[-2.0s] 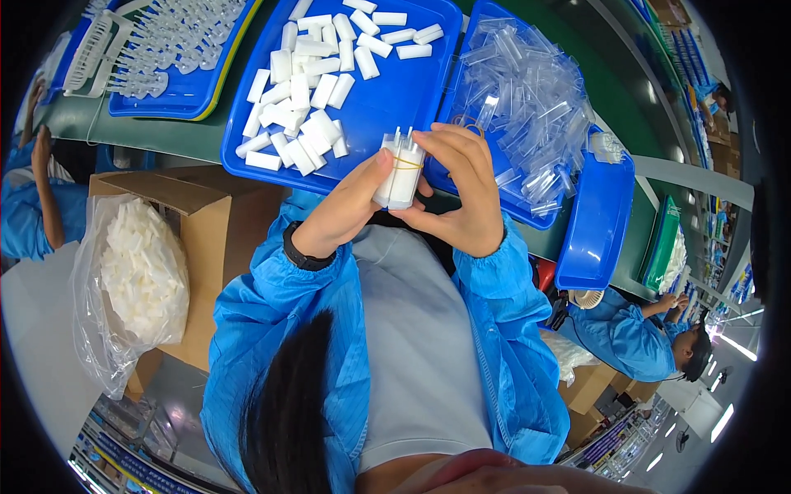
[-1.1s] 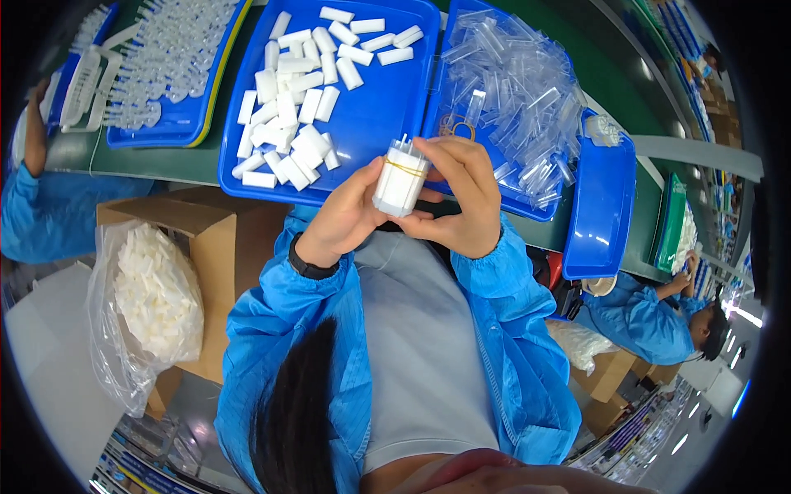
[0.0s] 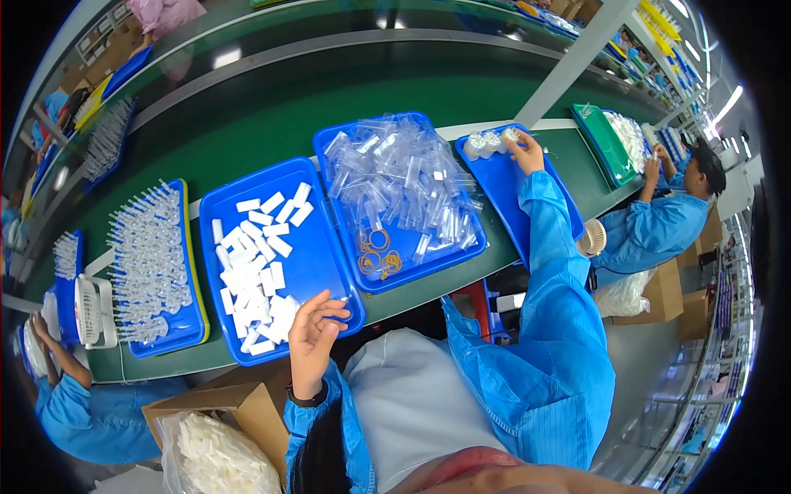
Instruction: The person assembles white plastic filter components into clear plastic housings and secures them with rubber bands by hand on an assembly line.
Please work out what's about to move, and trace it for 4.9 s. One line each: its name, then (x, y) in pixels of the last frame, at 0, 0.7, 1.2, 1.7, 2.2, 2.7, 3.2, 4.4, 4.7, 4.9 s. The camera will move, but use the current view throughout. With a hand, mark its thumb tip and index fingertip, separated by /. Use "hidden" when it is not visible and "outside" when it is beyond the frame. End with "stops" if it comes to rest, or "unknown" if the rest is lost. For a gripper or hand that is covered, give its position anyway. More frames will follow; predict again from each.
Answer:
pronged plastic holder: hidden (157, 330) (162, 314) (210, 332) (230, 338) (237, 347) (244, 339) (298, 312) (303, 310) (306, 311)
white filter piece: hidden hidden hidden hidden hidden hidden (305, 303) (327, 295) (335, 291) (339, 278)
left hand: (335, 323)/(324, 292) (183, 323)/(168, 321) (182, 308)/(164, 309) (216, 343)/(196, 322) (225, 358)/(213, 326) (229, 367)/(220, 334) (233, 359)/(226, 324) (278, 328)/(286, 294) (286, 323)/(293, 292) (299, 325)/(299, 293)
right hand: (505, 139)/(514, 129) (531, 158)/(539, 138) (392, 256)/(376, 240) (394, 247)/(379, 232) (351, 302)/(325, 290) (319, 307)/(304, 301) (322, 303)/(315, 292) (338, 303)/(325, 292) (346, 304)/(331, 291) (353, 278)/(344, 268)

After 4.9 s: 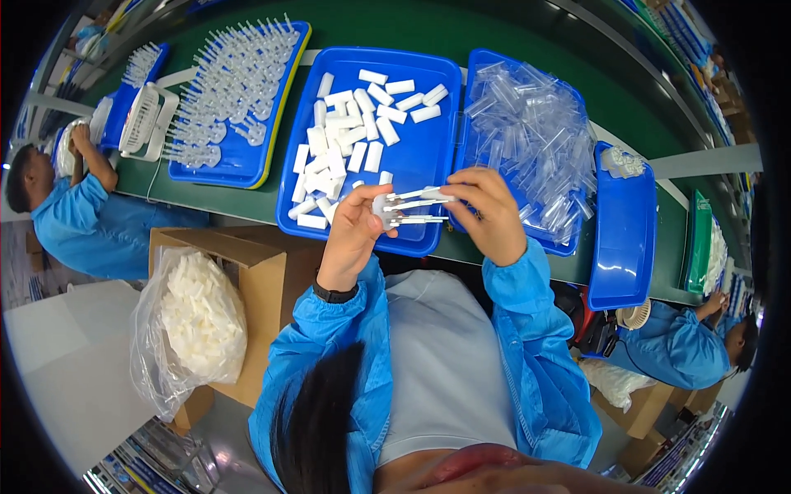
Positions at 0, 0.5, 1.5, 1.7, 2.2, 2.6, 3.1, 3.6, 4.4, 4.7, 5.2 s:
pronged plastic holder: (392, 207) (392, 210) (362, 228) (358, 222) (386, 228) (389, 229) (387, 226) (375, 210) (387, 221) (392, 230) (325, 193)
white filter piece: (439, 194) (459, 203) (372, 233) (368, 226) (394, 237) (401, 236) (397, 234) (386, 221) (401, 232) (407, 240) hidden
white filter piece: hidden hidden (389, 195) (391, 194) (408, 197) (399, 210) (402, 209) (440, 181) (408, 210) (391, 222) (320, 187)
left hand: (374, 218)/(388, 185) (374, 222)/(383, 187) (344, 229)/(351, 205) (342, 224)/(350, 205) (371, 237)/(376, 205) (379, 243)/(382, 213) (373, 235)/(380, 206) (361, 223)/(362, 189) (378, 237)/(374, 199) (385, 243)/(385, 207) (304, 209)/(312, 174)
right hand: (452, 201)/(451, 187) (479, 211)/(478, 196) (409, 196)/(390, 178) (410, 199)/(400, 186) (422, 202)/(416, 192) (416, 210)/(404, 201) (423, 219)/(413, 200) (456, 192)/(452, 178) (438, 220)/(426, 203) (417, 231)/(404, 213) (388, 198)/(361, 189)

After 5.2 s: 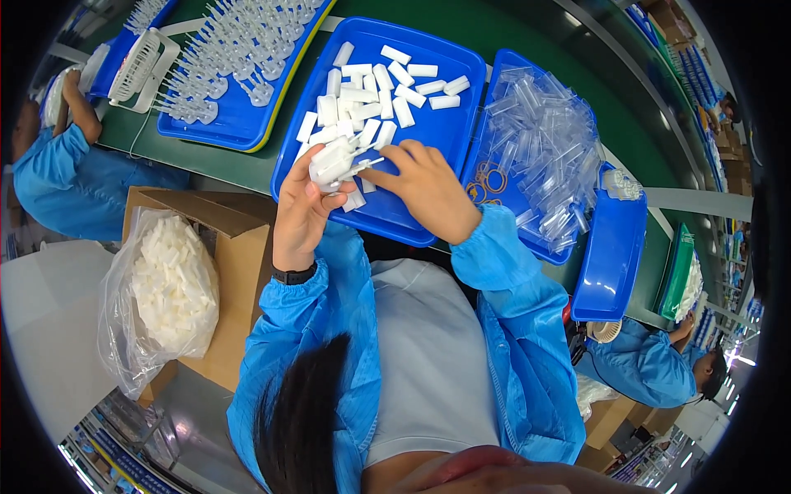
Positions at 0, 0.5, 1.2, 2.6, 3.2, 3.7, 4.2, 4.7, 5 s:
pronged plastic holder: (334, 167) (347, 176) (369, 180) (320, 161) (341, 166) (348, 167) stops
white filter piece: (329, 159) (354, 166) (381, 166) hidden hidden hidden hidden hidden hidden
white filter piece: hidden (389, 175) (421, 185) (326, 161) hidden hidden hidden hidden hidden
white filter piece: hidden hidden hidden hidden (398, 168) (407, 199) (421, 218) (403, 198) (405, 207)
left hand: (310, 181)/(321, 144) (327, 186)/(335, 149) (350, 180)/(357, 156) (285, 177)/(295, 147) (316, 174)/(324, 147) (322, 174)/(330, 147) stops
right hand: (398, 182)/(371, 169) (402, 185)/(400, 172) (443, 199)/(423, 184) (362, 202)/(351, 179) (415, 181)/(404, 160) (414, 212)/(407, 204) (424, 230)/(423, 211) (418, 211)/(411, 201) (417, 217)/(409, 202)

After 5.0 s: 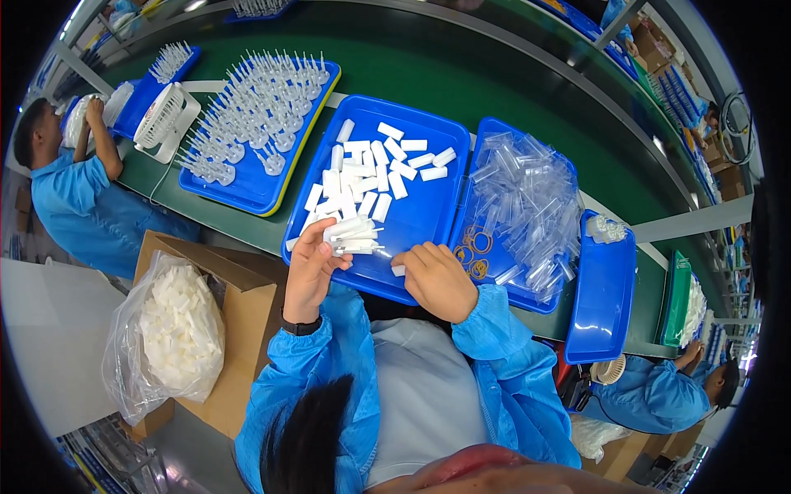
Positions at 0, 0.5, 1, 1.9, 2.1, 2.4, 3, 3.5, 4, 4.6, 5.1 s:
pronged plastic holder: (349, 237) (348, 237) (355, 242) (386, 259) (395, 265) (404, 271) (393, 270) (369, 255) (372, 252) (381, 250) (385, 256)
white filter piece: (399, 270) (424, 278) (430, 276) (439, 254) (426, 264) (415, 273) (396, 267) hidden hidden hidden hidden
white filter piece: hidden hidden hidden hidden hidden hidden hidden (394, 226) (417, 247) (435, 255) (429, 254)
left hand: (325, 242)/(332, 218) (325, 242)/(333, 218) (333, 246)/(340, 221) (365, 262)/(372, 237) (376, 267)/(381, 242) (385, 272)/(391, 249) (367, 267)/(384, 243) (350, 269)/(359, 232) (352, 263)/(362, 227) (359, 257)/(369, 230) (364, 261)/(375, 235)
right hand: (410, 279)/(403, 266) (424, 289)/(425, 275) (438, 284)/(433, 271) (456, 266)/(452, 258) (447, 274)/(438, 268) (438, 286)/(423, 278) (425, 253)/(409, 243) (402, 230)/(401, 215) (410, 252)/(419, 242) (441, 263)/(435, 250) (445, 265)/(429, 254)

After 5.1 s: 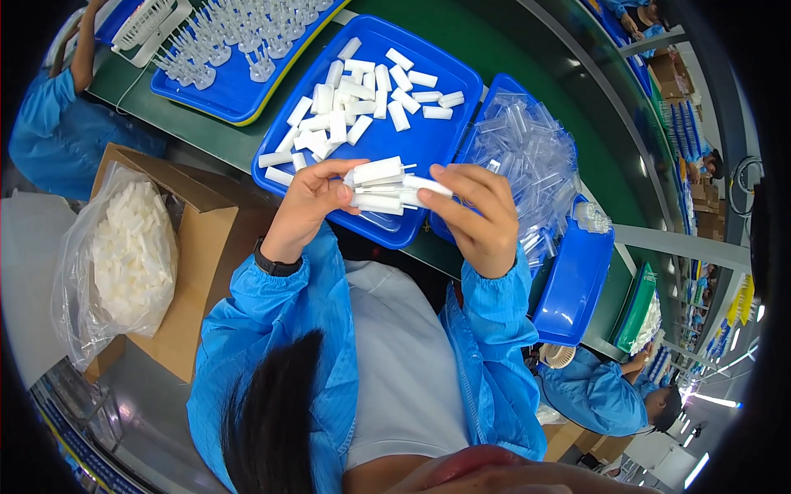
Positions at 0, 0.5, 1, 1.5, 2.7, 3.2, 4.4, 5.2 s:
pronged plastic holder: (373, 186) (376, 200) (379, 203) (385, 209) (378, 197) (379, 199) (400, 205) (395, 206)
white filter piece: (426, 191) (424, 205) (425, 208) (396, 208) hidden hidden hidden hidden
clear plastic sleeve: hidden hidden hidden hidden hidden (549, 210) (452, 208) (432, 208)
left hand: (350, 188)/(364, 161) (355, 202)/(372, 174) (361, 201)/(377, 177) (370, 208)/(383, 183) (360, 209)/(372, 174) (363, 209)/(374, 176) (386, 220)/(394, 190) (405, 220)/(402, 196)
right hand: (440, 207)/(429, 190) (439, 223)/(423, 205) (441, 223)/(425, 208) (421, 223)/(398, 209) (535, 190)/(565, 165) (542, 211)/(558, 203) (451, 225)/(472, 194) (425, 218)/(441, 193)

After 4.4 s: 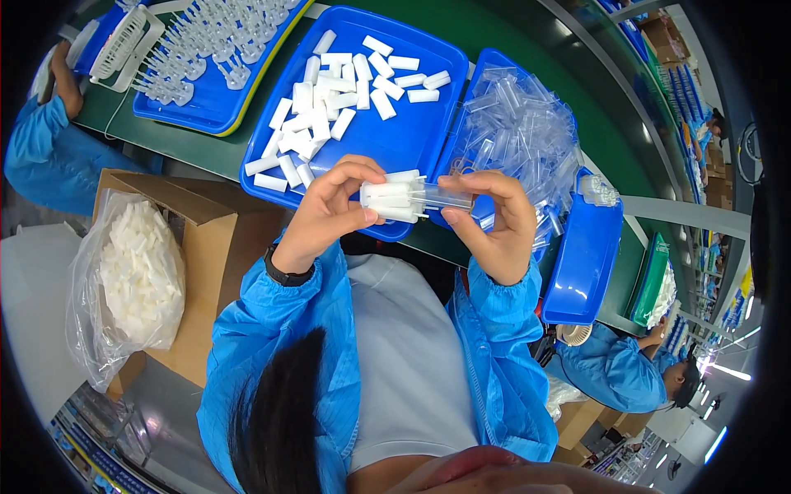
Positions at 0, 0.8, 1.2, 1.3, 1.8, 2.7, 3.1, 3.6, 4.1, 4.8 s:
pronged plastic holder: (389, 198) (385, 198) (388, 201) (387, 201) (386, 198) (373, 206) (381, 207) (395, 222) (394, 193) (397, 202)
clear plastic sleeve: (442, 196) (420, 198) (431, 191) (431, 191) (429, 192) (425, 200) (433, 200) (408, 209) (399, 205) (394, 212)
left hand: (376, 215)/(382, 182) (397, 212)/(391, 187) (393, 205)/(394, 184) (395, 207)/(395, 187) (395, 203)/(392, 181) (391, 208)/(387, 188) (353, 188)/(378, 172) (363, 196)/(390, 194) (371, 205)/(378, 182) (379, 226)/(378, 186)
right hand: (444, 214)/(462, 179) (414, 209)/(427, 182) (426, 201)/(447, 172) (426, 201)/(446, 172) (435, 213)/(446, 182) (437, 215)/(442, 191) (450, 214)/(454, 193) (427, 227)/(428, 203) (490, 181)/(494, 155) (482, 174)/(490, 152)

